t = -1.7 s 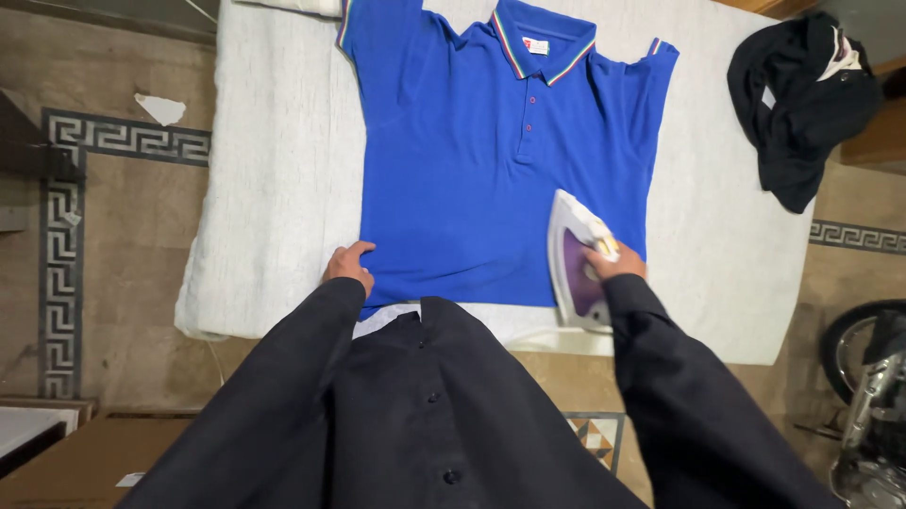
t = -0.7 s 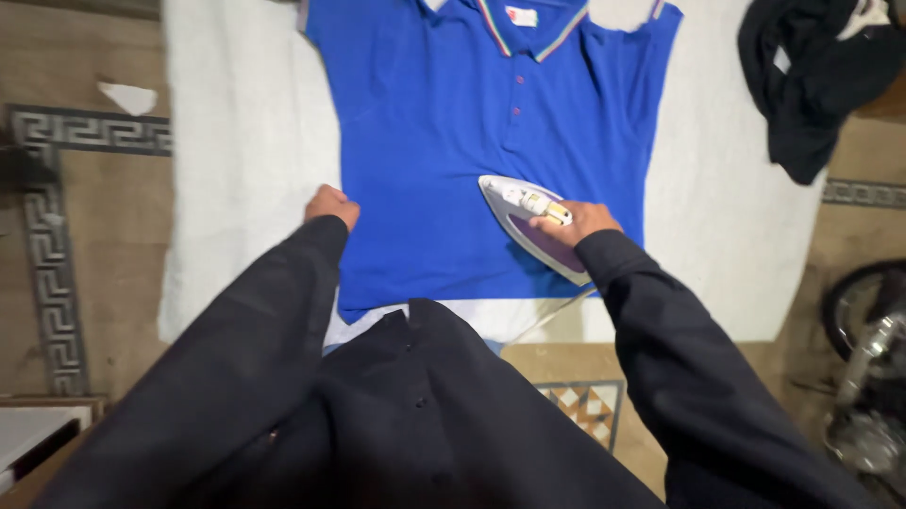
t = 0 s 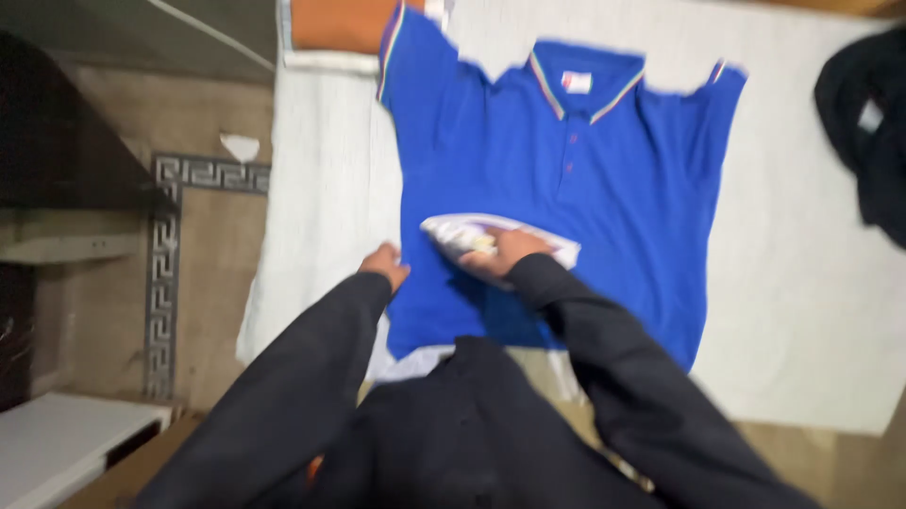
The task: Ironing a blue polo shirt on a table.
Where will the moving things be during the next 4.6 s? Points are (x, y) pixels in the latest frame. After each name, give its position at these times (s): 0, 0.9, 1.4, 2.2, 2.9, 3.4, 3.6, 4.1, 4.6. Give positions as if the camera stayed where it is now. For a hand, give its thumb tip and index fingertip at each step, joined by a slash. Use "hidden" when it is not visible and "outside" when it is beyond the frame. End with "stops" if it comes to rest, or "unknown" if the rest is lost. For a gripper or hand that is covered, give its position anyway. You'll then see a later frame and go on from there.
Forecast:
white and purple iron: (495, 246) (654, 318) (569, 333) (675, 323) (653, 326) (689, 261) (643, 326) (599, 251) (555, 327)
left hand: (400, 270)/(387, 258) (468, 362)/(465, 337) (460, 360)/(447, 339) (558, 326)/(547, 305) (550, 326)/(540, 305) (540, 335)/(528, 319) (533, 330)/(521, 316) (480, 318)/(464, 312) (460, 314)/(448, 313)
right hand: (462, 260)/(483, 232) (644, 306)/(645, 294) (538, 339)/(546, 305) (698, 287)/(678, 305) (668, 297)/(660, 303) (715, 225)/(699, 242) (641, 309)/(639, 319) (589, 228)/(592, 244) (537, 359)/(531, 343)

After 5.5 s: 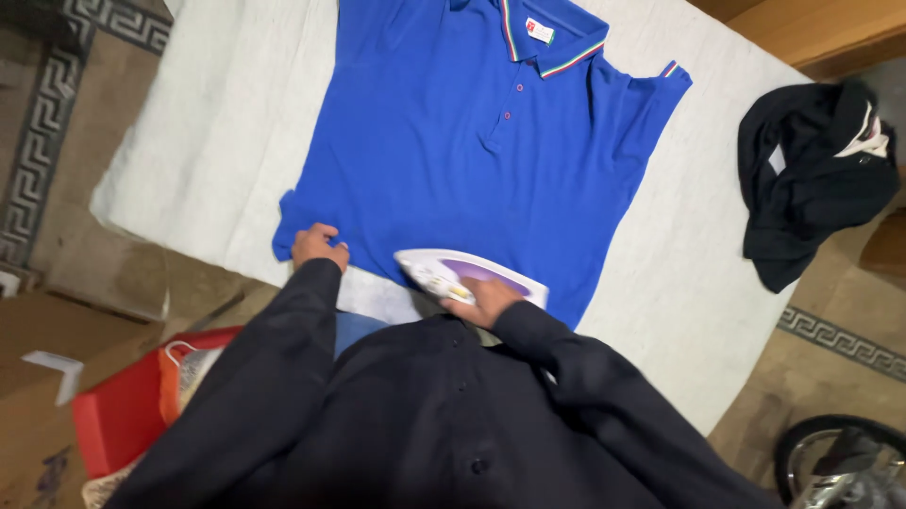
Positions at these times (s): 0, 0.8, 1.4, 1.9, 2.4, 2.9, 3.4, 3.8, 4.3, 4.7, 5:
white and purple iron: (471, 280) (544, 287) (598, 286) (503, 271) (467, 220) (414, 220) (335, 137) (364, 188) (345, 127) (414, 198) (366, 116)
left hand: (340, 242)/(330, 232) (447, 267)/(465, 235) (458, 302)/(476, 260) (449, 288)/(461, 249) (349, 228)/(313, 196) (317, 205)/(291, 177) (310, 193)/(299, 184) (304, 190)/(296, 184) stops
right hand: (447, 305)/(458, 291) (548, 275)/(556, 274) (631, 259)/(613, 277) (506, 256)/(500, 264) (463, 195)/(475, 200) (394, 214)/(405, 206) (309, 114)/(346, 104) (337, 168)/(363, 180) (314, 96)/(348, 106) (401, 166)/(420, 177) (350, 83)/(355, 105)

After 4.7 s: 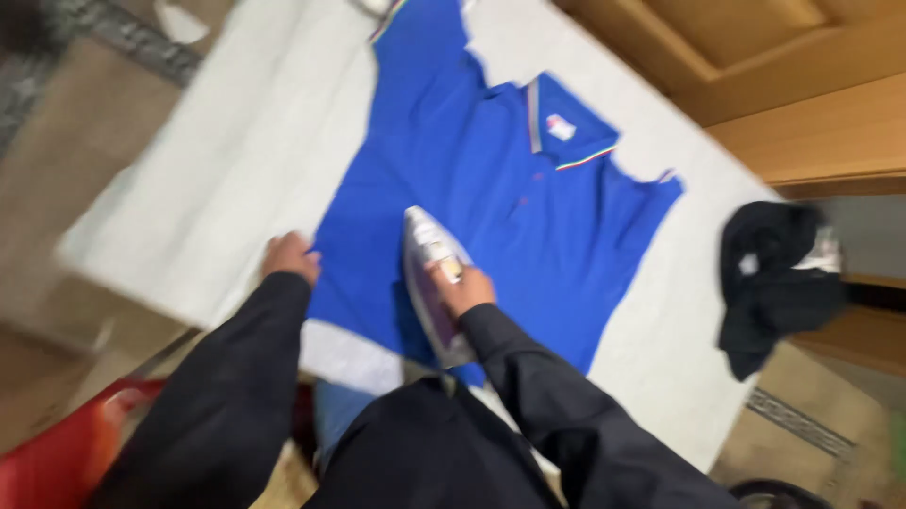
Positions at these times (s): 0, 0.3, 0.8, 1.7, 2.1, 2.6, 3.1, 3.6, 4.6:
white and purple iron: (440, 287) (409, 210) (427, 266) (451, 305) (444, 314) (365, 210) (506, 300) (570, 409) (618, 399)
left hand: (320, 251)/(310, 246) (321, 251)/(312, 242) (320, 254)/(312, 243) (317, 248)/(307, 242) (318, 242)/(309, 236) (312, 247)/(302, 234) (394, 326)/(392, 271) (533, 434)/(544, 406) (488, 320)/(492, 298)
right hand: (433, 256)/(446, 263) (398, 176)/(396, 192) (417, 235)/(416, 255) (454, 294)/(452, 307) (443, 317)/(446, 317) (336, 179)/(355, 183) (520, 293)/(525, 292) (617, 432)/(612, 435) (581, 326)/(579, 336)

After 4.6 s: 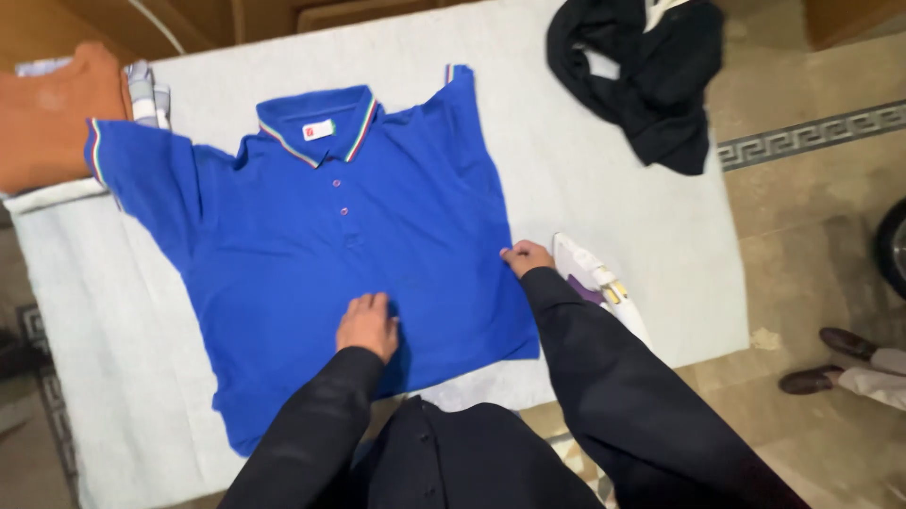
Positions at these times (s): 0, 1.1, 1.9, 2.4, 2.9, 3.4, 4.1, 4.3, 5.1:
blue polo shirt: (357, 262) (370, 267) (389, 271) (389, 265) (386, 288) (373, 288) (371, 278) (366, 255) (375, 269)
left hand: (395, 321)/(384, 302) (398, 346)/(405, 326) (272, 315)/(253, 306) (277, 301)/(262, 288) (244, 411)/(239, 379) (235, 307)/(211, 273) (167, 237)/(168, 232) (265, 210)/(252, 203) (410, 272)/(426, 230)
right hand: (502, 251)/(513, 259) (541, 294)/(550, 296) (450, 347)/(455, 329) (443, 352)/(452, 332) (455, 357)/(465, 339) (423, 324)/(433, 309) (366, 247)/(384, 202) (458, 157)/(468, 145) (523, 161)/(529, 141)

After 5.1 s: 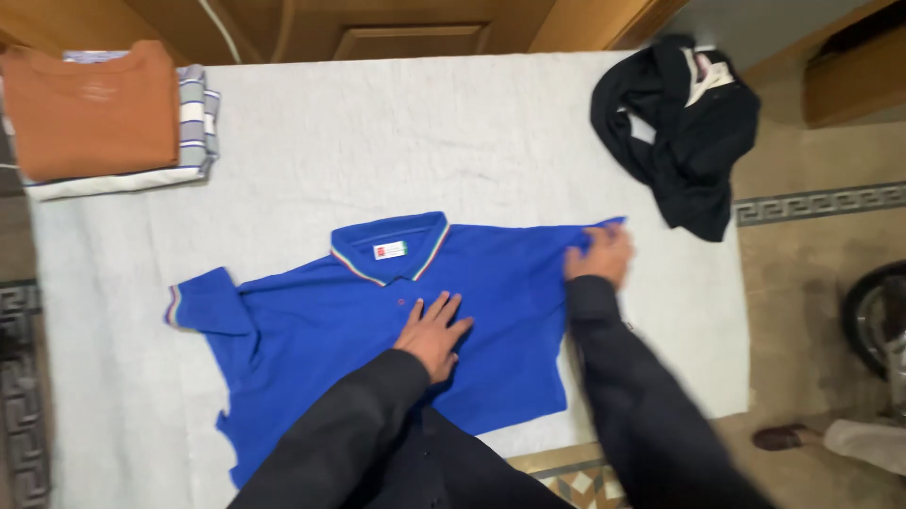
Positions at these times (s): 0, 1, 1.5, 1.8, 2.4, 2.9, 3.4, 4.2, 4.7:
white and purple iron: (619, 353) (619, 353) (619, 353) (619, 353) (619, 353) (619, 353) (619, 353) (579, 403) (498, 251)
left hand: (449, 365)/(470, 318) (385, 349)/(383, 314) (321, 348)/(311, 313) (338, 360)/(317, 334) (348, 430)/(327, 406) (440, 413)/(440, 393) (543, 425)/(547, 389) (472, 387)/(464, 370) (421, 391)/(395, 363)
right hand: (575, 251)/(587, 234) (397, 369)/(391, 328) (478, 371)/(476, 346) (480, 374)/(482, 355) (475, 422)/(489, 407) (449, 438)/(457, 425) (583, 417)/(594, 408) (588, 444)/(615, 410) (510, 258)/(531, 228)

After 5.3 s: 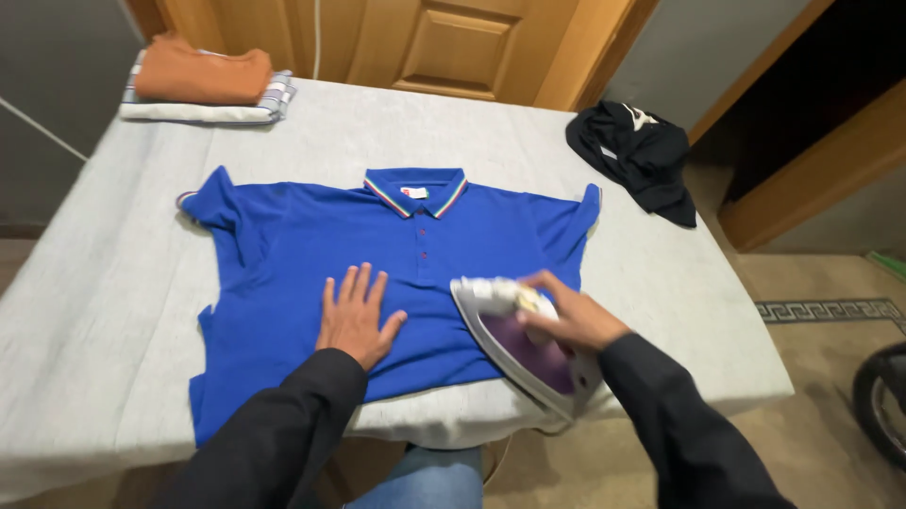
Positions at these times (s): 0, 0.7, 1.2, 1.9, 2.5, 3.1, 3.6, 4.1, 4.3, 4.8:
white and purple iron: (525, 344) (336, 371) (229, 341) (239, 347) (328, 314) (323, 308) (289, 236) (378, 324) (371, 339) (355, 350)
left hand: (404, 317)/(382, 276) (194, 396)/(164, 374) (176, 375)/(161, 366) (159, 373)/(165, 370) (276, 273)/(263, 245) (243, 259)/(228, 237) (243, 260)/(234, 239) (357, 218)/(340, 201) (355, 179)/(341, 173) (242, 243)/(231, 230)
right hand: (523, 315)/(524, 285) (303, 358)/(300, 324) (181, 310)/(214, 288) (184, 290)/(241, 242) (313, 241)/(344, 217) (303, 252)/(315, 232) (255, 167)/(259, 169) (359, 259)/(359, 236) (358, 279)/(362, 253) (333, 287)/(347, 263)

